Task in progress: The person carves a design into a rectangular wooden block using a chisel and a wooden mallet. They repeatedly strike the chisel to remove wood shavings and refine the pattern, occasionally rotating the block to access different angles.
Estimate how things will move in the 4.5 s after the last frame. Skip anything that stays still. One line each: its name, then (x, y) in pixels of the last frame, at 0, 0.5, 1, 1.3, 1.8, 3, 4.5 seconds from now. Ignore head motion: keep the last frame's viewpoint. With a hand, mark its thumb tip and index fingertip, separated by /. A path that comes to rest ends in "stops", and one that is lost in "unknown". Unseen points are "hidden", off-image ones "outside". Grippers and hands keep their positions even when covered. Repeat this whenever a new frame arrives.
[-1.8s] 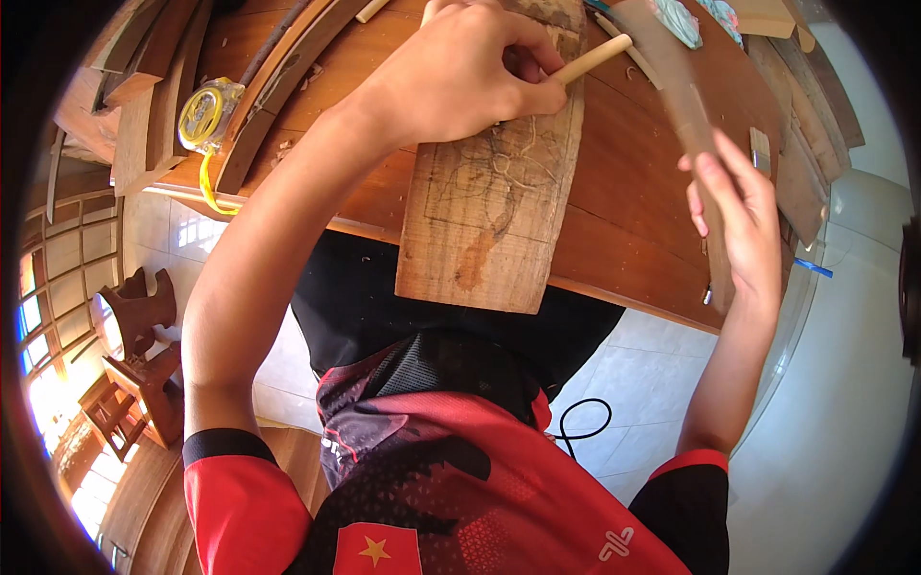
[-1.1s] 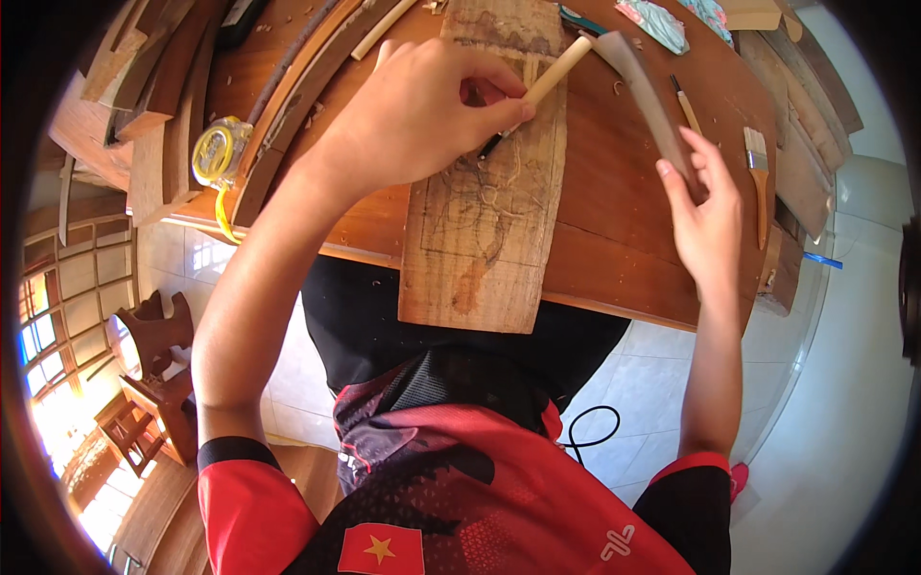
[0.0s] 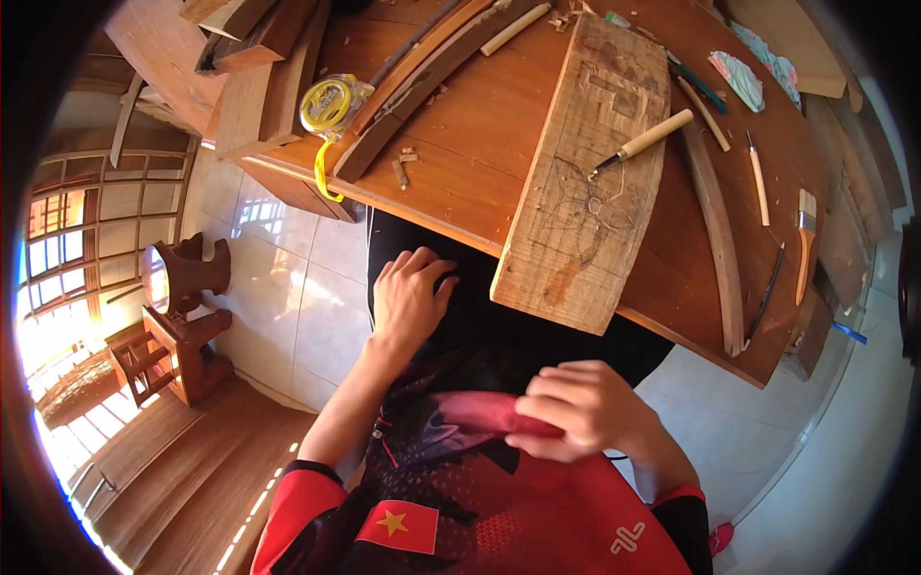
wooden-handled carving chisel: (642, 141) (642, 141) (642, 141) (642, 141) (642, 141) (720, 141) (657, 142)
left hand: (450, 280)/(449, 267) (430, 280)/(434, 268) (424, 258)/(428, 242) (487, 113)/(504, 91) (577, 181)/(579, 168) (551, 190)/(580, 175) (641, 159)/(632, 145)
right hand: (520, 431)/(536, 404) (444, 247)/(454, 233) (434, 238)/(444, 210) (460, 278)/(464, 273) (795, 249)/(800, 217) (732, 143)/(722, 121) (706, 175)/(736, 153)

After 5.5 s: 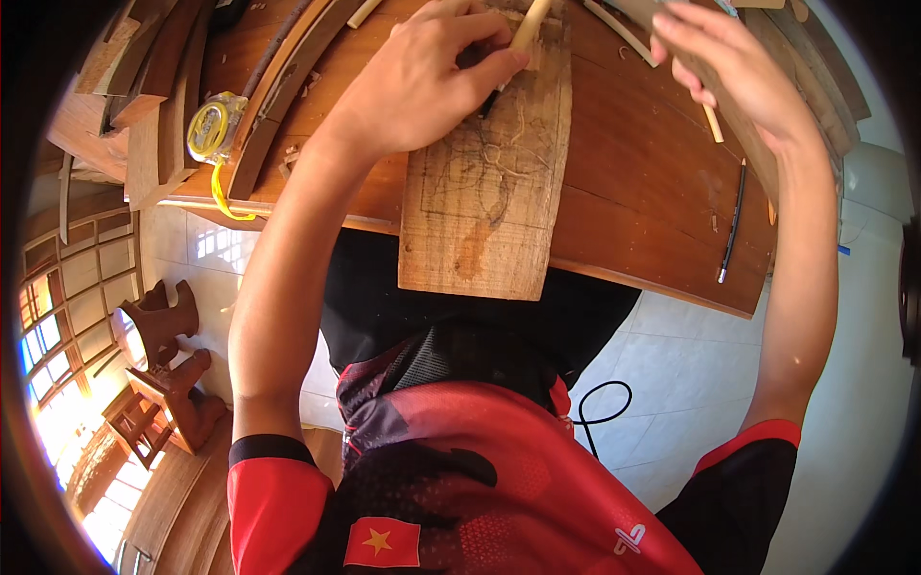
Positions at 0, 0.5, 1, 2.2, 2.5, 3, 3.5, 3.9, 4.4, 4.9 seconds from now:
wooden-handled carving chisel: (521, 43) (513, 39) (501, 42) (459, 52) (460, 50) (450, 47) (449, 47) (439, 55) (474, 52) (464, 50)
long dark wooden mallet stick: (731, 112) (731, 118) (739, 93) hidden hidden hidden hidden hidden (698, 81) (590, 281)
left hand: (516, 63)/(503, 59) (523, 44)/(490, 40) (505, 43)/(474, 47) (471, 60)/(446, 63) (467, 65)/(442, 73) (461, 68)/(433, 77) (467, 71)/(431, 89) (454, 72)/(421, 87) (490, 75)/(450, 92) (463, 77)/(439, 84)
right hand: (654, 20)/(643, 32) (645, 10)/(652, 46) outside/(635, 21) outside outside outside outside outside (626, 3)/outside (571, 323)/(557, 307)

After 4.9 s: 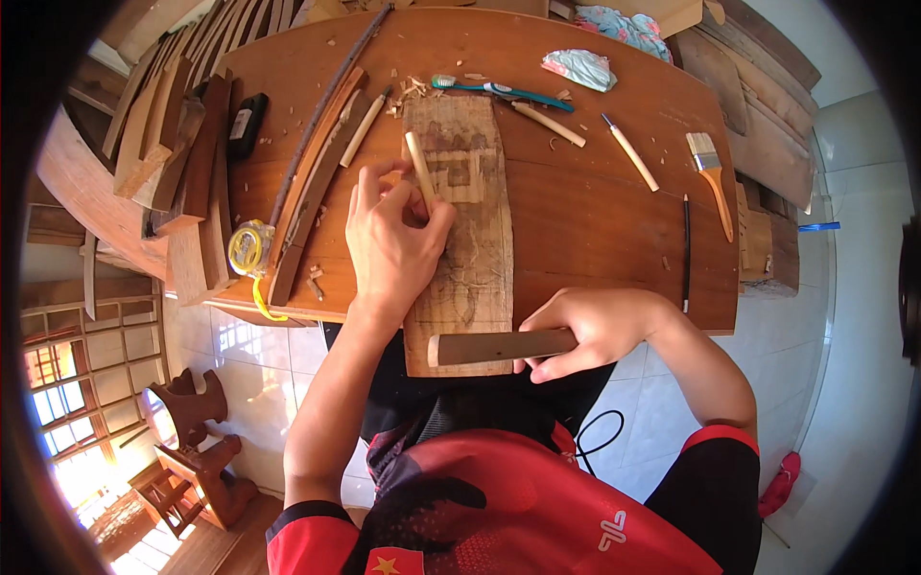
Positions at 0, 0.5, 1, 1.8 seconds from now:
wooden-handled carving chisel: (426, 183) (421, 135) stops
long dark wooden mallet stick: (554, 342) (475, 294) (570, 176) (635, 131)
rectangular carved wooden block: (460, 230) (438, 199) (431, 209) (431, 209)
left hand: (430, 202)/(414, 211) (417, 156)/(413, 153) (411, 156)/(401, 151) (418, 154)/(405, 148)
right hand: (538, 377)/(530, 367) (459, 323)/(459, 312) (571, 193)/(545, 161) (503, 84)/(499, 63)

